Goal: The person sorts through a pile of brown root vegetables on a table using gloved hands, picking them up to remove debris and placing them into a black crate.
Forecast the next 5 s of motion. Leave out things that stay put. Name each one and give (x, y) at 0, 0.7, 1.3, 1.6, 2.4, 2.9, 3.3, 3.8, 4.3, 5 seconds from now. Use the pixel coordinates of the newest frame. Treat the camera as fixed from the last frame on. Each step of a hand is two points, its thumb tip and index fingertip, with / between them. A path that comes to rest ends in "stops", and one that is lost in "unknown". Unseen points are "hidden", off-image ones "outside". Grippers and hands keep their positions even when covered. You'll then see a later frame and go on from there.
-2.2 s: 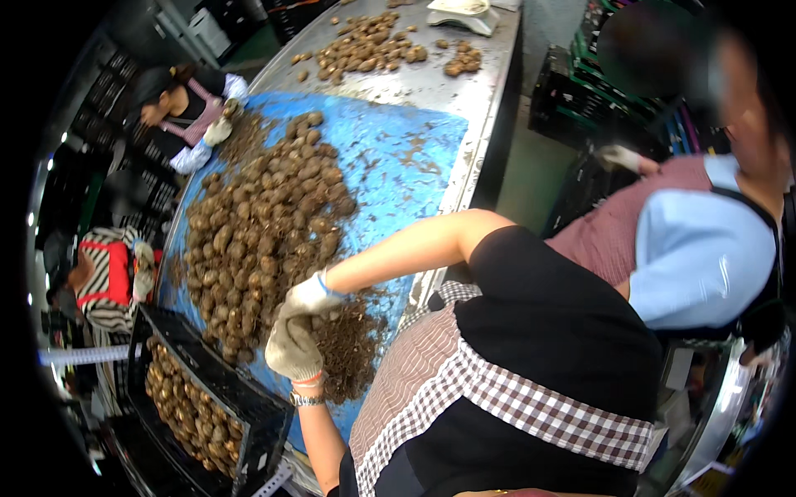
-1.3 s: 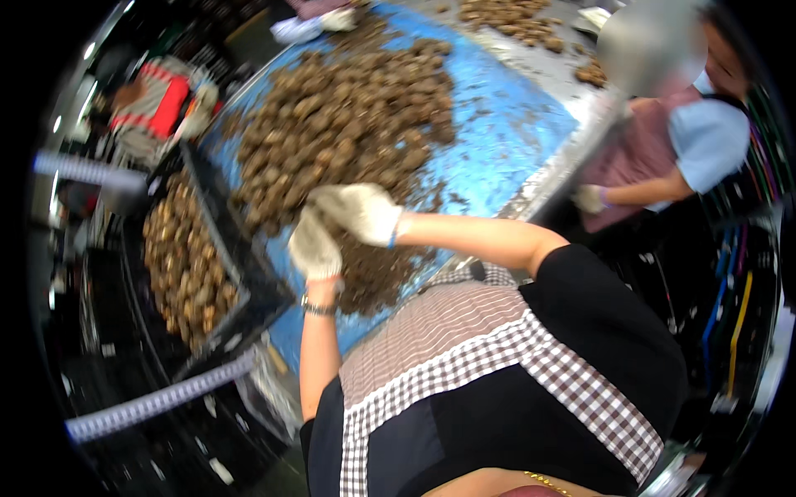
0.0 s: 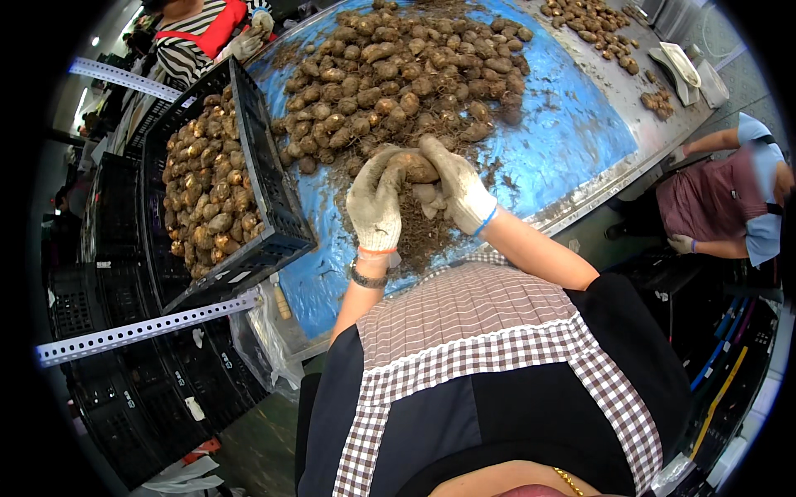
tapered brown taro root: (413, 166) (405, 160) (407, 163) (401, 163) (423, 138) (419, 151) (423, 142) (416, 154) (414, 163) (283, 171)
left hand: (397, 164)/(391, 150) (401, 171)/(380, 147) (414, 178)/(403, 166) (405, 169)/(380, 148) (402, 173)/(394, 161) (427, 162)/(416, 149) (398, 165)/(383, 157) (370, 156)/(362, 155) (421, 164)/(409, 157) (368, 213)/(364, 215)
right hand: (428, 141)/(402, 161) (427, 162)/(399, 151) (435, 168)/(409, 161) (429, 178)/(404, 163) (457, 129)/(427, 119) (437, 148)/(419, 138) (454, 136)/(430, 125) (443, 139)/(414, 142) (431, 151)/(424, 152) (293, 185)/(279, 156)

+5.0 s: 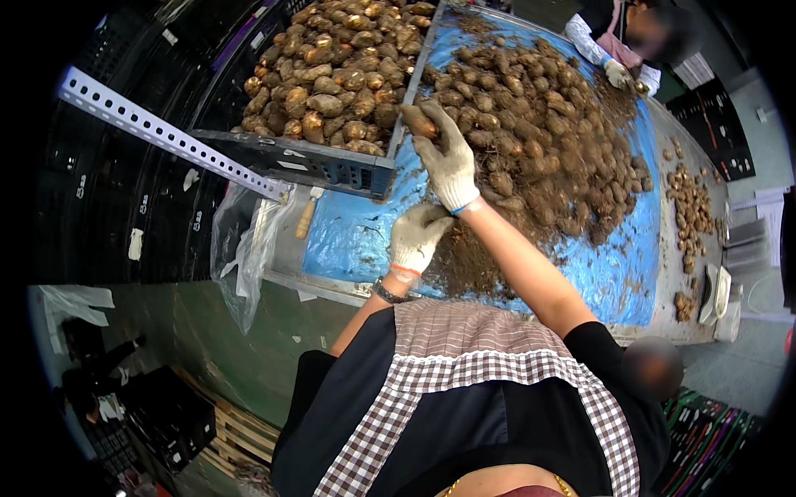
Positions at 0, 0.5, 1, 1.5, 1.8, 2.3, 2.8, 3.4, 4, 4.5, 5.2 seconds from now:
tapered brown taro root: (419, 122) (431, 125) (433, 129) (466, 159) (489, 162) (490, 171) (449, 143) (429, 177) (481, 165) (478, 172) hidden
left hand: (449, 220)/(441, 217) (460, 224)/(452, 218) (456, 227)/(452, 216) (459, 219)/(456, 210) (465, 204)/(460, 198) (480, 190)/(464, 159) (437, 180)/(435, 156) (435, 185)/(450, 191) (457, 184)/(455, 153) (465, 178)/(457, 161) (460, 215)/(463, 207)
right hand: (416, 141)/(429, 107) (422, 145)/(442, 114) (433, 147)/(446, 123) (475, 178)/(467, 149) (506, 183)/(486, 151) (518, 189)/(485, 157) (449, 169)/(465, 117) (442, 192)/(437, 161) (508, 178)/(484, 152) (502, 180)/(478, 153) (479, 154)/(494, 124)

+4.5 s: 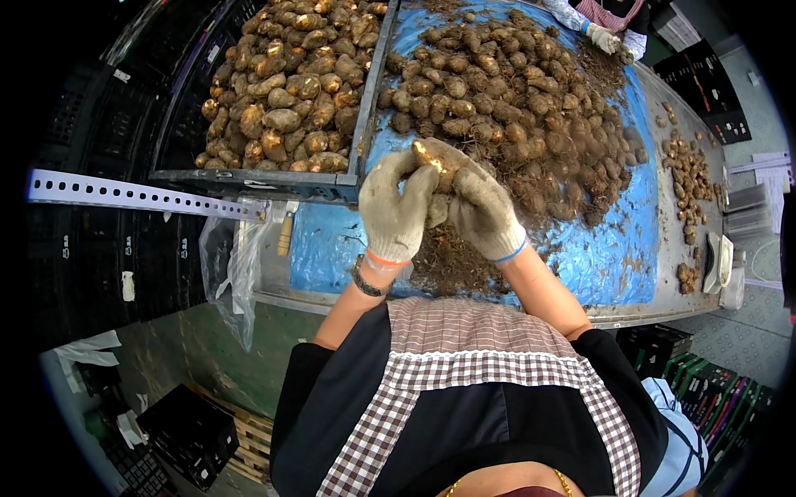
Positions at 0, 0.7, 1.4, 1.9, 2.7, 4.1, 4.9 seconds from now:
brown taro root with orange tip: hidden hidden hidden hidden hidden (457, 181) (477, 209)
pile of muddy taro roots: (516, 107) (516, 107) (529, 116) (522, 112) (534, 112) (537, 133) (537, 133)
left hand: (426, 171)/(417, 156) (429, 205)/(431, 196) (477, 118)/(439, 88) (550, 175)/(552, 134) (490, 105)/(476, 106) (441, 188)/(439, 178) (458, 198)/(482, 197)
right hand: (463, 168)/(436, 144) (438, 144)/(450, 112) (578, 176)/(602, 165) (553, 169)/(573, 148) (540, 184)/(555, 162) (474, 185)/(478, 152) (489, 206)/(484, 176)

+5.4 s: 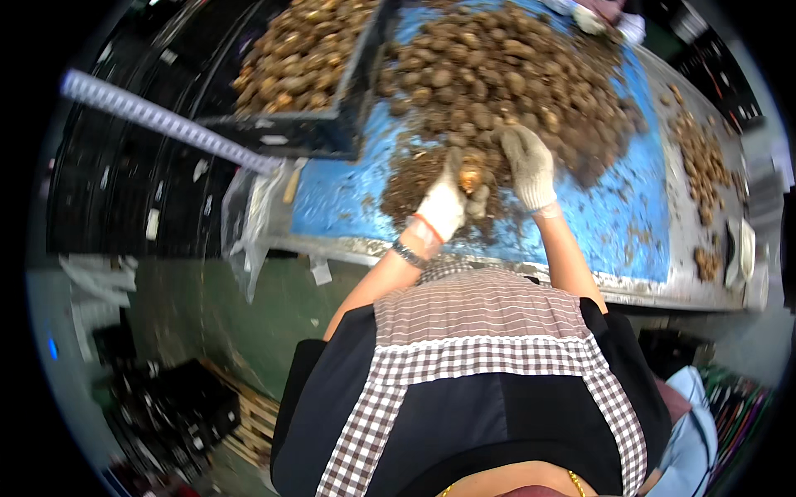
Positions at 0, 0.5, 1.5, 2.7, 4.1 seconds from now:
brown taro root with orange tip: (470, 175) (486, 168) (492, 164) (511, 153) (503, 160)
left hand: (443, 144)/(486, 175) (464, 140)/(498, 164) (496, 184)/(484, 190) (504, 184)/(491, 182) (492, 165)/(488, 150)
right hand: (504, 136)/(505, 129) (523, 140)/(526, 141) (515, 161)/(488, 171) (527, 164)/(512, 143) (518, 166)/(507, 148)

